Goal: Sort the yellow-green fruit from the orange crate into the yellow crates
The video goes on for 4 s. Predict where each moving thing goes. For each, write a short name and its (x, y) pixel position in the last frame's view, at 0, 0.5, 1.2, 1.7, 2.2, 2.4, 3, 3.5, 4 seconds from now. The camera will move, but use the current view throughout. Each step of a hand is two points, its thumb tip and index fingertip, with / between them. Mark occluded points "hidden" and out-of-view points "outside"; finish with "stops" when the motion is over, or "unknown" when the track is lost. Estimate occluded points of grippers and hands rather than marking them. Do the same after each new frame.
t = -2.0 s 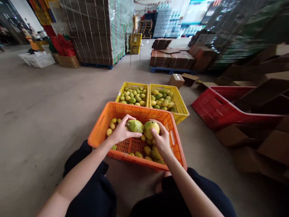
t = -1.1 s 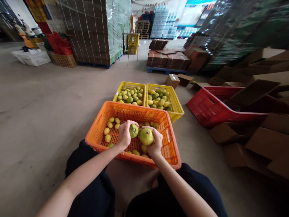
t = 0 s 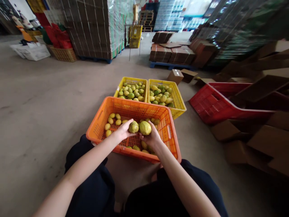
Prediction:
small yellow-green lemon: (134, 127) (129, 122) (130, 122) (132, 120) (132, 120) (132, 121) (134, 118) stops
large bumpy yellow-green lemon: (145, 128) (147, 128) (148, 129) (147, 129) (146, 126) (146, 126) (151, 123) stops
left hand: (134, 120)/(135, 122) (129, 113)/(131, 116) (130, 114)/(132, 113) (129, 116)/(135, 112) (130, 115)/(134, 117) (130, 114)/(134, 117) (139, 124)/(138, 113) (141, 125)/(140, 113) (140, 120)/(135, 116)
right hand: (147, 121)/(143, 125) (149, 119)/(146, 121) (149, 120)/(146, 121) (150, 121)/(145, 121) (148, 120)/(144, 121) (148, 120)/(146, 120) (142, 125)/(151, 117) (141, 127)/(148, 119) (143, 126)/(152, 120)

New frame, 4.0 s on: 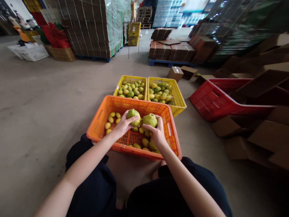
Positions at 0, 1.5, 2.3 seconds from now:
left hand: (140, 117)/(135, 114) (139, 117)/(130, 111) (126, 111)/(133, 109)
right hand: (143, 124)/(151, 118) (142, 124)/(153, 118) (154, 116)/(146, 116)

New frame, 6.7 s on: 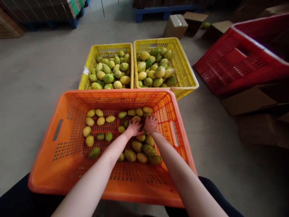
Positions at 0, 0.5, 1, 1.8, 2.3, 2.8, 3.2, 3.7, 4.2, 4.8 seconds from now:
oblong yellow-green lemon: hidden hidden hidden hidden (160, 142) outside (183, 184) (139, 196) outside outside
round green and yellow lemon: hidden hidden hidden hidden hidden hidden hidden (51, 177) outside outside
left hand: (142, 132)/(142, 124) (122, 140)/(122, 137) (119, 132)/(121, 130) (109, 148)/(111, 142) unknown
right hand: (144, 121)/(145, 117) (140, 117)/(141, 114) (137, 116)/(138, 119) (139, 137)/(138, 133) (158, 124)/(150, 122) (180, 180)/(167, 172) (201, 178)/(173, 144) (150, 157)/(122, 191) (109, 189)/outside outside

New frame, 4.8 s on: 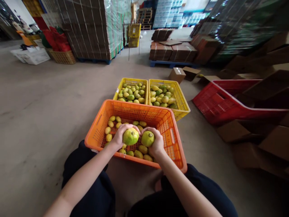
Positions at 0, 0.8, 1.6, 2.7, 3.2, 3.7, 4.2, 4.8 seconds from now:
oblong yellow-green lemon: (148, 139) (147, 139) (141, 126) (124, 130) (126, 126) (126, 128) (127, 126) (130, 124)
round green and yellow lemon: (131, 136) (130, 137) (129, 134) (138, 133) (143, 131) (146, 134) (144, 133) (145, 126)
left hand: (132, 125)/(138, 132) (131, 126)/(138, 133) (126, 123)/(134, 122) (123, 122)/(129, 129) (123, 115)/(128, 121) (124, 120)/(131, 120) (125, 119)/(129, 123) (137, 129)/(131, 118)
right hand: (148, 128)/(145, 135) (147, 128)/(144, 133) (139, 128)/(141, 120) (129, 138)/(139, 125) (140, 128)/(142, 123) (148, 124)/(144, 127) (146, 124)/(143, 128) (137, 129)/(149, 120)

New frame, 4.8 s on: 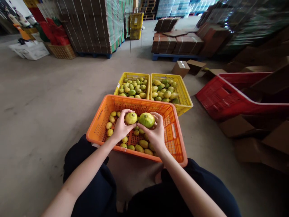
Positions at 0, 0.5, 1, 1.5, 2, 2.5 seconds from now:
round green and yellow lemon: (147, 120) (147, 121) (147, 121) (147, 121) (146, 122) (152, 126)
left hand: (139, 124)/(132, 113) (138, 123)/(132, 112) (138, 124)/(132, 112) (138, 122)/(130, 112) (128, 113)/(131, 110) (131, 115)/(138, 121)
right hand: (138, 124)/(150, 115) (138, 123)/(150, 116) (139, 124)/(151, 116) (139, 124)/(152, 117) (149, 121)/(147, 117) (158, 114)/(148, 116)

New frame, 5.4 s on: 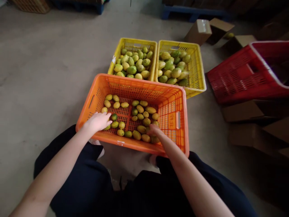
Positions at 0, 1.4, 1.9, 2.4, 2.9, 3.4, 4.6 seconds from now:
large glossy green lemon: hidden (224, 129) (217, 130) (210, 129) (207, 129) (198, 126) (173, 152)
small dark green lemon: (114, 117) (114, 117) (114, 117) (114, 117) (114, 117) (121, 110) (140, 151)
left hand: (111, 121)/(110, 115) (152, 136)/(154, 138) unknown
right hand: (148, 114)/(145, 113) (236, 115)/(228, 116) (227, 115)/(222, 117) (219, 115)/(216, 116) (213, 115)/(211, 115) (205, 111)/(201, 112) (180, 137)/(165, 137)

